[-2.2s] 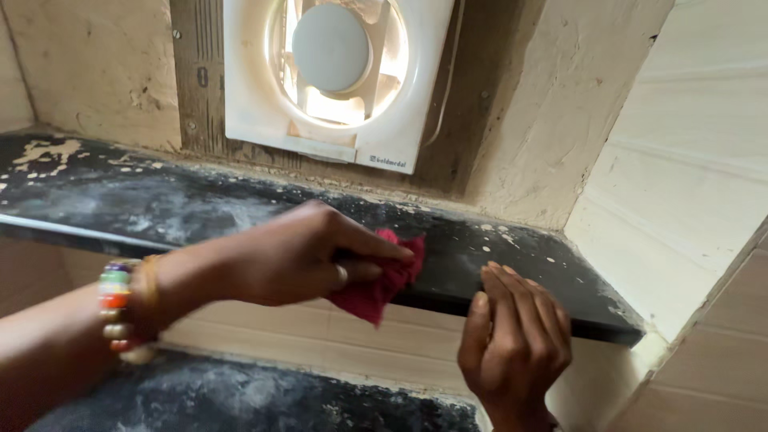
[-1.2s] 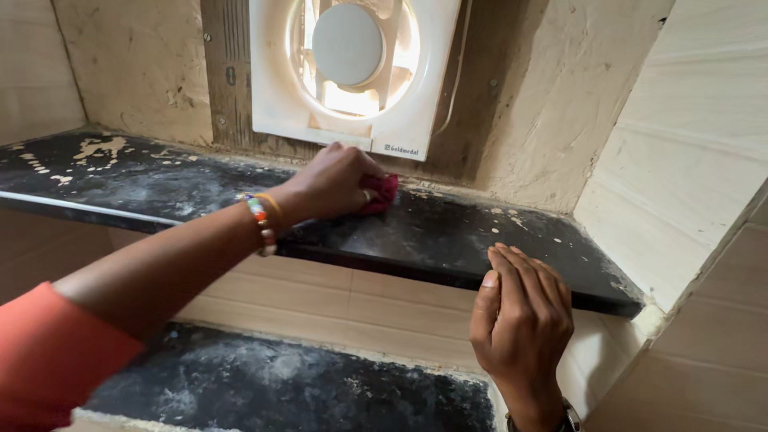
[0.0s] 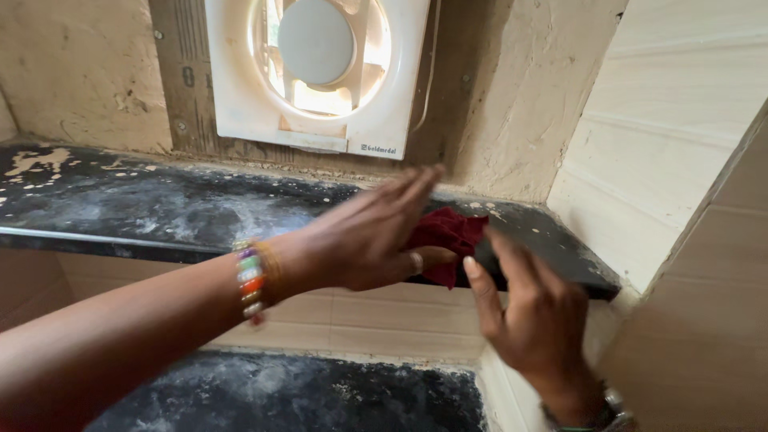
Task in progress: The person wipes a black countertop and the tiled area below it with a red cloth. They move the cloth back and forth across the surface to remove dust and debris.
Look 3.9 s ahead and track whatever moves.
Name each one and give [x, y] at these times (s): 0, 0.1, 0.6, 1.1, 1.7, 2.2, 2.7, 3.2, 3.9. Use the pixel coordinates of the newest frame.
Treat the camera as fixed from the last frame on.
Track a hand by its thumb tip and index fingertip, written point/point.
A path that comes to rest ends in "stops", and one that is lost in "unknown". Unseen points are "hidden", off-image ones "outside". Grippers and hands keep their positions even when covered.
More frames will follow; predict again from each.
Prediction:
red cloth: [446, 240] [446, 240] [439, 259] [320, 187] [460, 243] [493, 300] [402, 190] [530, 259] [546, 263]
left hand: [441, 255]/[434, 165] [397, 259]/[383, 164] [292, 294]/[274, 224] [324, 292]/[307, 226] [335, 301]/[318, 226] [335, 295]/[321, 219] [393, 308]/[375, 222] [392, 313]/[378, 225] [395, 309]/[383, 228]
right hand: [469, 259]/[486, 229] [449, 263]/[457, 211] [489, 270]/[446, 257] [362, 207]/[332, 197] [482, 275]/[460, 258] [518, 332]/[502, 320] [425, 202]/[412, 192] [543, 282]/[569, 281] [543, 253]/[569, 272]

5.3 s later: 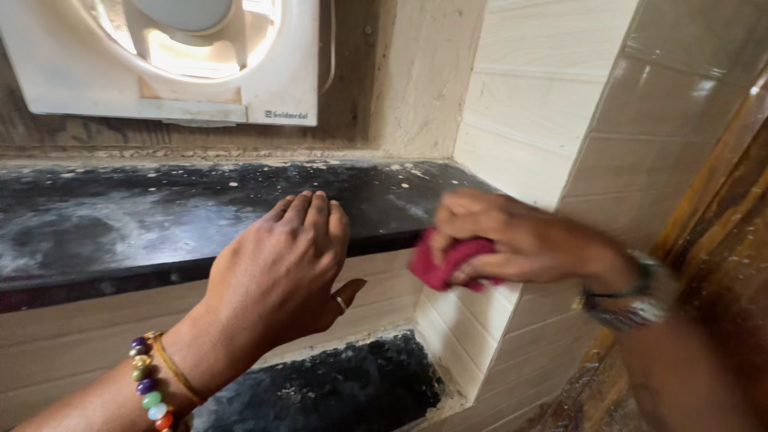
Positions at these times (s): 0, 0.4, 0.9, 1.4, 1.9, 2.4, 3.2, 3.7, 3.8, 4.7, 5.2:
red cloth: [448, 260] [399, 240] [456, 243] [115, 279] [353, 263] [375, 191] [237, 264] [312, 297] [289, 342] [345, 401] outside
left hand: [358, 286]/[323, 205] [348, 286]/[329, 214] [29, 323]/outside outside [9, 311]/outside outside outside [10, 323]/outside [2, 329]/outside outside outside
right hand: [445, 277]/[437, 264] [407, 261]/[380, 246] [464, 248]/[455, 228] [85, 319]/[29, 291] [369, 259]/[355, 229] [351, 179]/[360, 173] [252, 277]/[226, 255] [330, 313]/[313, 299] [313, 353]/[291, 333] [345, 415]/[351, 377] outside

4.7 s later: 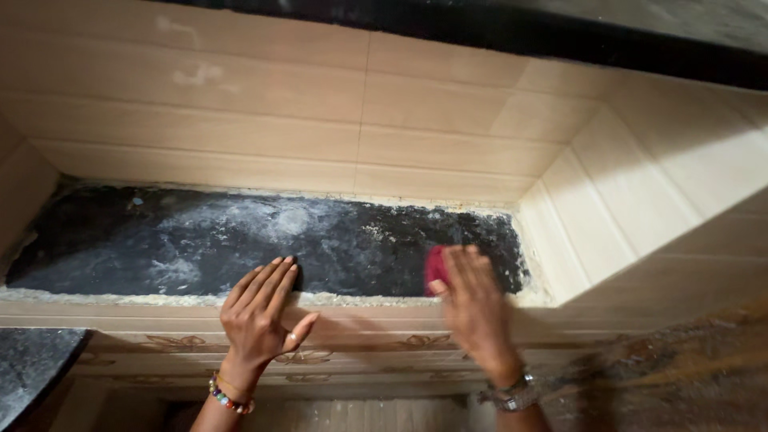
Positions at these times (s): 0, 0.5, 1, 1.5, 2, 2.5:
red cloth: [438, 269] [339, 305] [420, 295] [486, 221] [397, 215] [373, 217]
left hand: [315, 305]/[293, 264] [313, 301]/[298, 267] [306, 294]/[286, 262] [319, 314]/[302, 246] [302, 318]/[298, 248] [314, 318]/[301, 249]
right hand: [437, 281]/[448, 249] [355, 318]/[347, 288] [439, 301]/[429, 290] [488, 218]/[495, 214] [391, 210]/[399, 198] [369, 214]/[370, 205]

